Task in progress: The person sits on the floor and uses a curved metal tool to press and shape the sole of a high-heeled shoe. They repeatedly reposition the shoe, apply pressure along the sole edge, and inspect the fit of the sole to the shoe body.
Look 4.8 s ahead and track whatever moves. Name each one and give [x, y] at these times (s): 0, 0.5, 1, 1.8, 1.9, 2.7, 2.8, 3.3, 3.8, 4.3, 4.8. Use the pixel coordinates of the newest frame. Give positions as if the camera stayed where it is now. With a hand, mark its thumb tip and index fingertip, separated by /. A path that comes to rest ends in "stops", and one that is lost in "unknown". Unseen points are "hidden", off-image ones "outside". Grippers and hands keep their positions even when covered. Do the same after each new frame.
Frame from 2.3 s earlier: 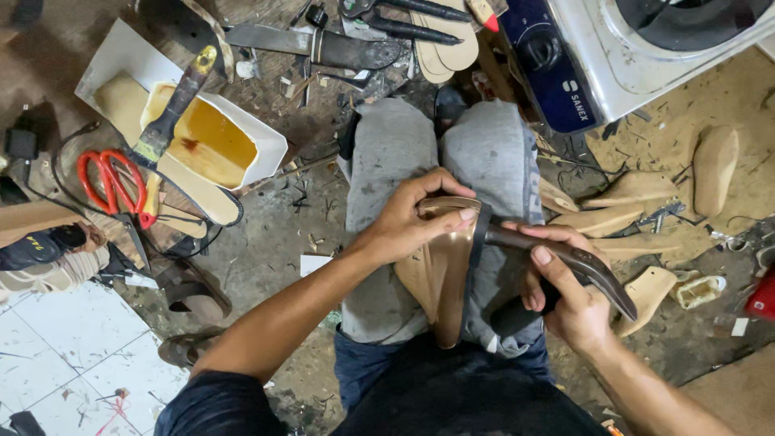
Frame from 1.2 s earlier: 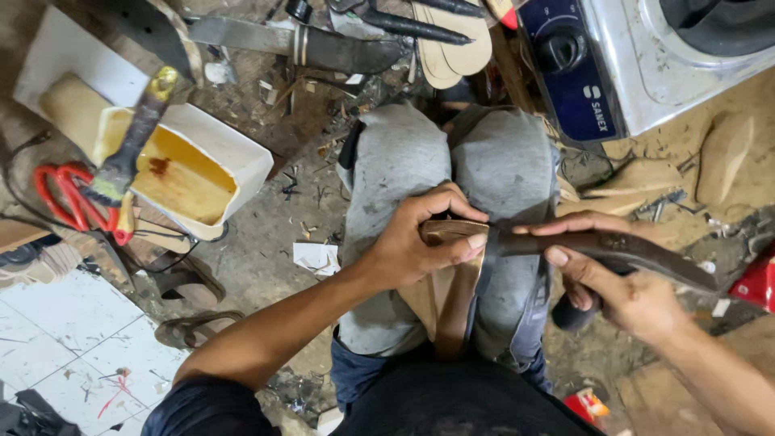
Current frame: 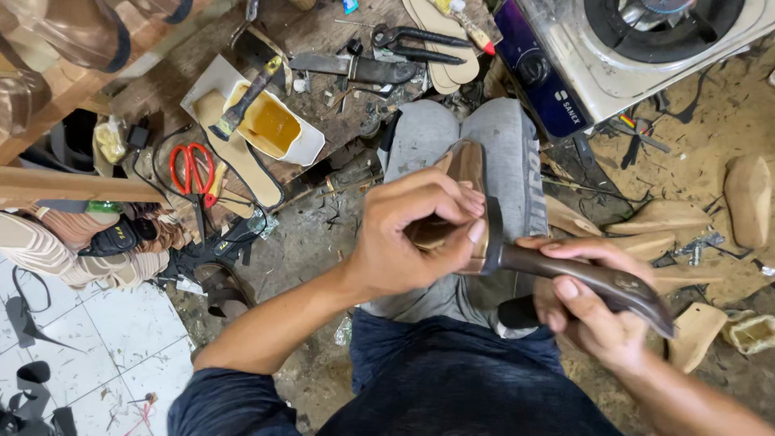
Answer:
bronze shoe on a wooden last: [463, 182] [459, 166] [457, 185] [463, 225] [465, 227] [476, 237] [476, 238] [480, 245] [473, 248] [464, 242] [463, 239]
curved metal hammer with black handle: [584, 279] [610, 259] [626, 238] [570, 304] [568, 295] [561, 234] [557, 224] [556, 166] [538, 121] [542, 125] [568, 120]
left hand: [477, 228]/[464, 226] [471, 216]/[451, 215] [483, 243]/[465, 242] [464, 267]/[464, 250] [467, 268]/[466, 252] [475, 281]/[471, 262] [476, 282]/[471, 262] [481, 288]/[472, 266] [474, 286]/[469, 268] [469, 279]/[474, 261] [466, 279]/[474, 256]
right hand: [565, 280]/[550, 250] [556, 262]/[545, 235] [576, 254]/[557, 229] [540, 299]/[535, 285] [535, 289]/[530, 276] [533, 233]/[531, 223] [530, 220]/[529, 210] [510, 179]/[512, 170] [491, 167]/[491, 160] [486, 156]/[488, 150] [513, 133]/[514, 122]

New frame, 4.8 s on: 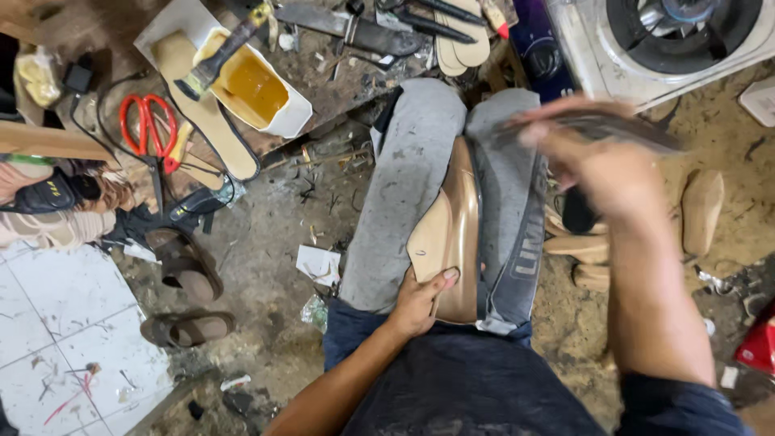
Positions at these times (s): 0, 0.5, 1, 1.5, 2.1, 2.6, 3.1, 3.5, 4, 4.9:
bronze shoe on a wooden last: [451, 233] [420, 184] [492, 150] [498, 138] [488, 197] [464, 187] [474, 160] [455, 138] [488, 141] [488, 137]
curved metal hammer with black handle: [587, 128] [487, 317] [482, 297] [482, 297] [482, 297] [482, 297] [482, 297] [482, 297] [500, 246] [470, 155]
left hand: [450, 274]/[459, 251] [389, 247]/[390, 211] [368, 151]/[376, 111] [392, 142]/[397, 100] [501, 273]/[477, 172] [486, 237]/[464, 155] [494, 210]/[467, 115] [432, 142]/[361, 66] [457, 139]/[409, 94] [458, 141]/[411, 89]
right hand: [527, 134]/[528, 122] [502, 317]/[472, 297] [620, 167]/[645, 127] [629, 150]/[633, 118] [553, 135]/[519, 111] [521, 184]/[509, 161] [521, 183]/[514, 160] [502, 246]/[501, 225] [501, 276]/[499, 239] [459, 182]/[463, 163]

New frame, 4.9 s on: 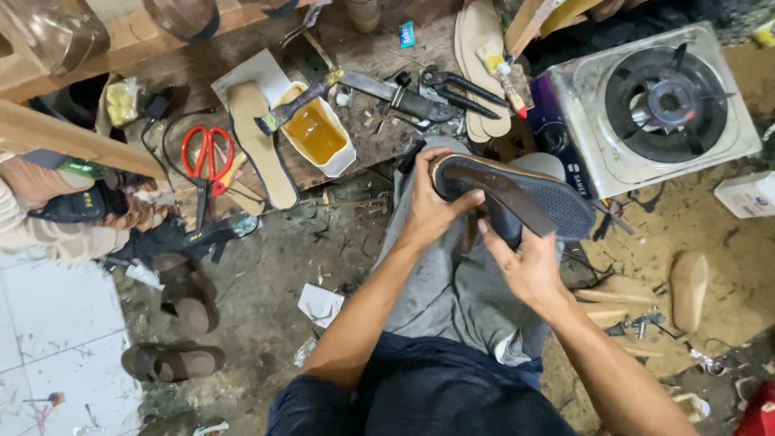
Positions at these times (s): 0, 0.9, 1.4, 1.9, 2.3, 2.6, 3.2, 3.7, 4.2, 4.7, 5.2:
bronze shoe on a wooden last: [511, 194] [516, 186] [513, 182] [515, 186] [515, 186] [512, 186] [512, 187] [511, 186] [497, 195] [493, 207] [493, 209]
curved metal hammer with black handle: [504, 203] [636, 287] [528, 208] [556, 216] [567, 232] [575, 219] [592, 250] [655, 252] [514, 373] [522, 374] [522, 374]
left hand: [485, 195]/[447, 148] [486, 200]/[440, 149] [480, 201]/[437, 149] [459, 171]/[445, 148] [459, 173]/[447, 149] [457, 169]/[446, 145] [453, 168]/[441, 145] [457, 166]/[443, 142] [403, 155]/[436, 151] [417, 156]/[463, 156] [526, 251]/[503, 162]
right hand: [489, 227]/[493, 211] [542, 260]/[542, 239] [501, 234]/[509, 233] [529, 248]/[532, 248] [530, 252]/[529, 246] [546, 252]/[560, 241] [563, 260]/[569, 264] [601, 261]/[600, 270] [548, 360]/[552, 351] [527, 261]/[563, 221] [521, 253]/[535, 224]

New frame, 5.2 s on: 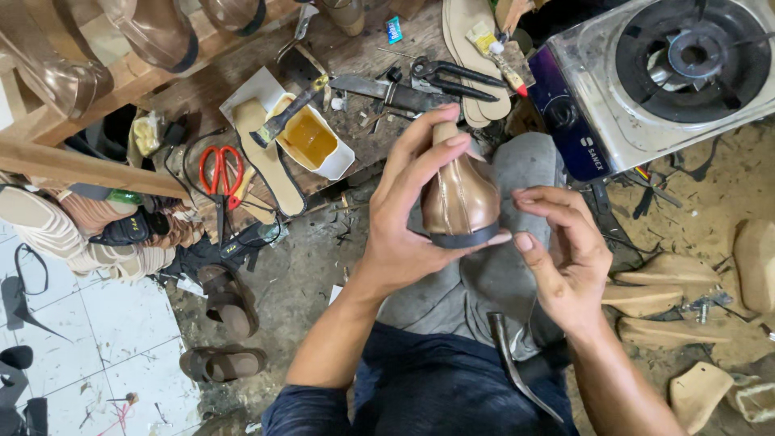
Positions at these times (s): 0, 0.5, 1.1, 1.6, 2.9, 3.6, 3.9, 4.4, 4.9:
bronze shoe on a wooden last: [460, 194] [447, 226] [473, 185] [487, 184] [482, 183] [480, 182] [484, 181] [483, 180] [478, 182]
left hand: [505, 234]/[458, 144] [392, 242]/[389, 190] [469, 218]/[458, 195] [486, 213]/[469, 191] [487, 214]/[465, 193] [482, 211]/[466, 190] [485, 210]/[467, 187] [493, 207]/[468, 179] [468, 192]/[472, 180]
right hand: [516, 238]/[526, 206] [504, 254]/[485, 208] [564, 244]/[557, 229] [541, 254]/[546, 243] [529, 236]/[555, 219] [564, 227]/[562, 219] [533, 223]/[544, 210] [555, 230]/[553, 222] [545, 246]/[541, 238]

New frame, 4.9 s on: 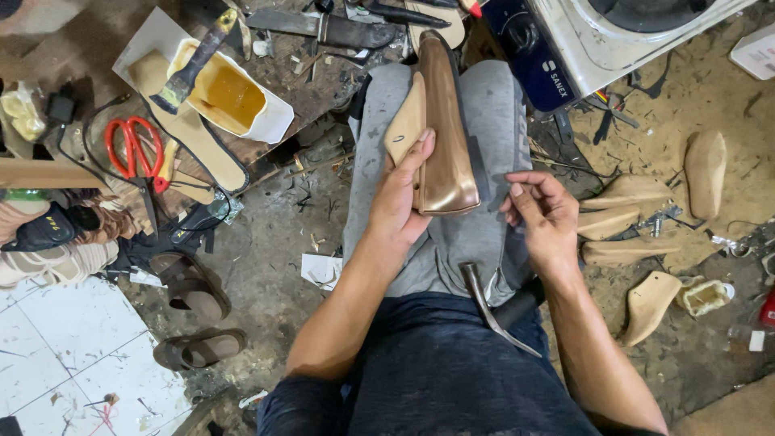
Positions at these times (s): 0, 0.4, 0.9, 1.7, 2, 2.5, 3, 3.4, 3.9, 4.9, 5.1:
bronze shoe on a wooden last: [436, 127] [439, 148] [468, 172] [459, 170] [456, 171] [460, 163] [453, 161] [472, 142] [491, 151] [455, 186] [465, 180]
curved metal hammer with black handle: [505, 315] [510, 313] [590, 262] [570, 216] [567, 181] [524, 316] [507, 320] stops
left hand: [426, 140]/[429, 125] [434, 162]/[435, 146] [470, 198]/[457, 178] [465, 208]/[449, 184] [463, 207]/[448, 184] [448, 213]/[432, 173] [439, 181]/[426, 136] [444, 185]/[428, 135] [452, 191]/[429, 122] [405, 155]/[413, 125] [397, 150]/[429, 113]
right hand: [513, 188]/[508, 180] [524, 336]/[495, 305] [569, 260]/[562, 239] [535, 217]/[527, 212] [523, 195]/[517, 189] [520, 319]/[487, 286] [507, 251]/[506, 226] [514, 210]/[523, 172] [479, 231]/[549, 152] [457, 225]/[510, 178] [479, 240]/[518, 170]

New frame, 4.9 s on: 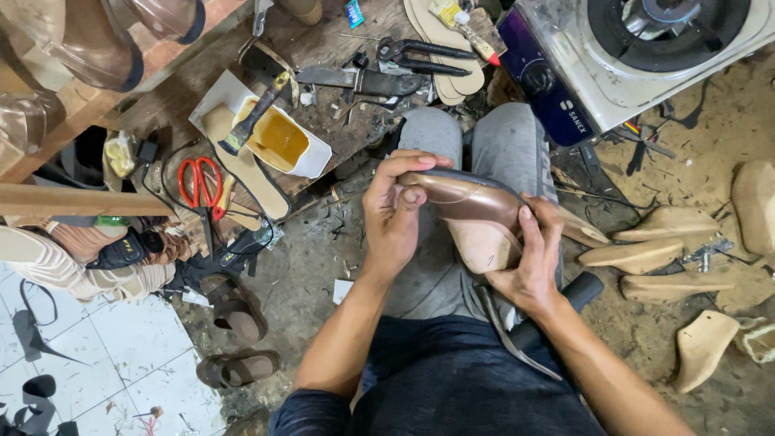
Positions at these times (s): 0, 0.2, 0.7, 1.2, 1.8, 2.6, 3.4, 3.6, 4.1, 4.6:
bronze shoe on a wooden last: [472, 216] [481, 211] [504, 241] [503, 225] [572, 151] [494, 156] stops
curved metal hammer with black handle: [523, 334] [523, 334] [523, 334] [523, 334] [523, 334] [540, 238] [540, 165] [698, 259] [642, 175] [475, 184]
left hand: [423, 189]/[431, 162] [415, 184]/[444, 152] [464, 192]/[467, 147] [461, 179]/[460, 137] [420, 199]/[463, 189] [434, 139]/[419, 119] [429, 141]/[415, 122] [426, 144]/[412, 124] [439, 151]/[413, 121] [456, 176]/[416, 121]
right hand: [479, 253]/[525, 209] [500, 268]/[534, 201] [539, 297]/[478, 241] [543, 255]/[472, 230] [508, 223]/[511, 177] [533, 283]/[533, 256] [531, 204]/[535, 203] [596, 226]/[585, 225] [609, 203]/[609, 220] [464, 199]/[472, 192]

